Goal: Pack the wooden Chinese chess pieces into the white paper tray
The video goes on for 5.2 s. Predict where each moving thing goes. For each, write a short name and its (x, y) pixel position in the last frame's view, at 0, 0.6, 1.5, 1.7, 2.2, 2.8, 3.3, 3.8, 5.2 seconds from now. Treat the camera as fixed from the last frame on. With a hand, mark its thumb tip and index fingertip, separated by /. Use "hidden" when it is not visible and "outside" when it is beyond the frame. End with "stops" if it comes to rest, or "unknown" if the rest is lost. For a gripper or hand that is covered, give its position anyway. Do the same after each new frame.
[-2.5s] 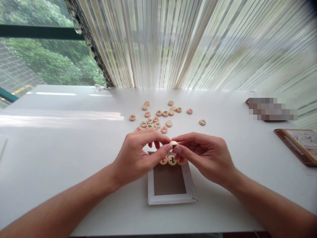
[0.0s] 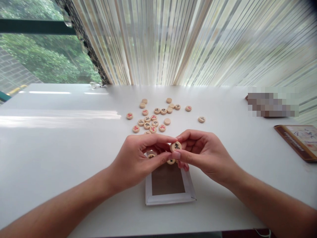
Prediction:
wooden chess piece with black elephant character: (176, 147) (176, 152) (179, 154) (179, 155) (178, 155) (176, 152) (173, 144) stops
left hand: (175, 156)/(180, 143) (178, 161)/(181, 149) (175, 160)/(181, 152) (175, 160)/(182, 152) (180, 165)/(185, 153) (177, 161)/(181, 149) (174, 153)/(174, 139) (173, 153)/(172, 141) (172, 151)/(175, 144)
right hand: (171, 166)/(174, 147) (175, 154)/(180, 158) (172, 172)/(180, 157) (173, 170)/(180, 159) (173, 167)/(180, 160) (174, 162)/(175, 157) (174, 158)/(175, 142) (174, 156)/(175, 141) (174, 153)/(173, 150)

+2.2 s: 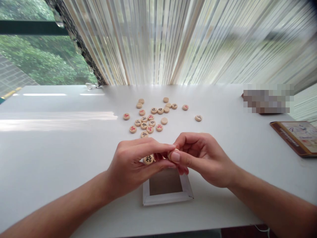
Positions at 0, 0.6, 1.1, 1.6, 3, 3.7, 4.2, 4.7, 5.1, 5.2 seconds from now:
wooden chess piece with black elephant character: (173, 155) (171, 152) (168, 144) (169, 144) (169, 146) (171, 151) (172, 158) (173, 155) (174, 159) (174, 159)
left hand: (176, 165)/(180, 153) (173, 161)/(176, 149) (170, 153)/(170, 139) (169, 152)/(167, 141) (168, 151)/(171, 143) (173, 160)/(175, 147) (175, 166)/(179, 156) (174, 164)/(177, 153) (174, 166)/(180, 157) (176, 167)/(180, 157)
right hand: (168, 167)/(176, 160) (168, 162)/(170, 156) (170, 157)/(170, 142) (170, 156)/(170, 141) (170, 153)/(169, 150) (167, 170)/(169, 160) (167, 163)/(177, 170) (168, 171)/(177, 167) (168, 171)/(180, 171) (168, 167)/(179, 171)

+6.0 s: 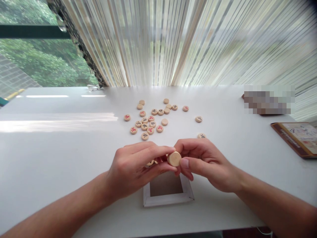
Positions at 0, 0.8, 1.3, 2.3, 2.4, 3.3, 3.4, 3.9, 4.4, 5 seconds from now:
wooden chess piece with black elephant character: (174, 159) (172, 153) (171, 153) (158, 174) (154, 178) (150, 174) stops
left hand: (175, 169)/(176, 157) (170, 157)/(171, 152) (164, 153)/(169, 155) (150, 134)/(156, 131) (150, 134)/(156, 131) (151, 135)/(157, 132) (151, 135)/(157, 132) (151, 136)/(157, 131) (148, 132)/(152, 129) (134, 118)/(138, 116)
right hand: (172, 166)/(177, 169) (177, 158)/(175, 159) (172, 161)/(170, 150) (162, 177)/(157, 172) (157, 181)/(153, 178) (152, 174)/(153, 182) (153, 174)/(152, 181) (151, 178)/(154, 182) (185, 128)/(185, 135) (201, 110)/(195, 117)

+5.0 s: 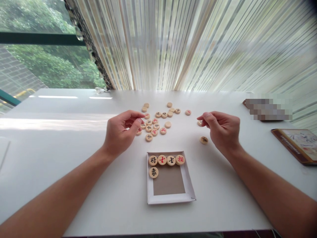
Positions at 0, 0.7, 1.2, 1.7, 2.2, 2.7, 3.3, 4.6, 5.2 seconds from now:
wooden chess piece with red character: (168, 124) (168, 124) (168, 124) (168, 124) (168, 124) (168, 124) (168, 125) (175, 131) (174, 131)
right hand: (204, 114)/(198, 121) (199, 117)/(195, 125) (197, 118)/(193, 126) (196, 119)/(194, 129) (196, 119)/(194, 129) (190, 125)/(185, 124) (171, 129)/(166, 125) (179, 125)/(183, 132) (203, 112)/(201, 115)

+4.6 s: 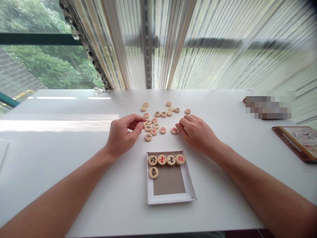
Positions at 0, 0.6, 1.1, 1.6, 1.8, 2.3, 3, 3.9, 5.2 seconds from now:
left hand: (142, 123)/(146, 122) (140, 122)/(144, 121) (132, 114)/(135, 113) (137, 107)/(139, 105) (139, 105)/(141, 104) (144, 112)/(145, 111) (143, 111)/(144, 112) (140, 109)/(144, 110) (141, 112)/(145, 110)
right hand: (178, 124)/(182, 132) (203, 111)/(201, 114) (193, 114)/(192, 119) (178, 105)/(175, 113) (171, 111)/(167, 112) (170, 116)/(170, 117) (171, 116)/(172, 119) (172, 114)/(170, 114) (171, 116)/(169, 116)

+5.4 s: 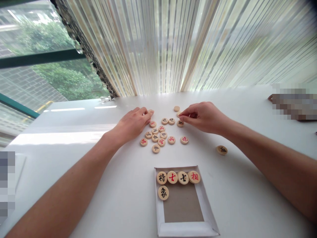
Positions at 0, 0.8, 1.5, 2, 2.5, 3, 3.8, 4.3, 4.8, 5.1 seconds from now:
wooden chess piece with black character: (180, 123) (180, 123) (180, 123) (180, 123) (180, 123) (180, 123) (180, 123) (179, 129) stops
round wooden chess piece: (179, 114) (179, 114) (182, 115) (184, 117) (184, 118) (184, 118) hidden hidden hidden hidden
wooden chess piece with black character: (176, 108) (176, 108) (176, 108) (176, 108) (176, 108) (176, 108) (178, 118) (183, 123) (183, 124) (186, 126)
round wooden chess piece: (151, 112) (151, 112) (151, 112) (148, 115) (146, 117) stops
right hand: (181, 118)/(180, 120) (188, 114)/(183, 112) (183, 118)/(182, 119) (184, 116)/(184, 121) (186, 113)/(183, 118) (184, 113)/(176, 109) (181, 119)/(174, 123) (183, 125)/(182, 129) (183, 121)/(181, 128) (187, 121)/(183, 126)

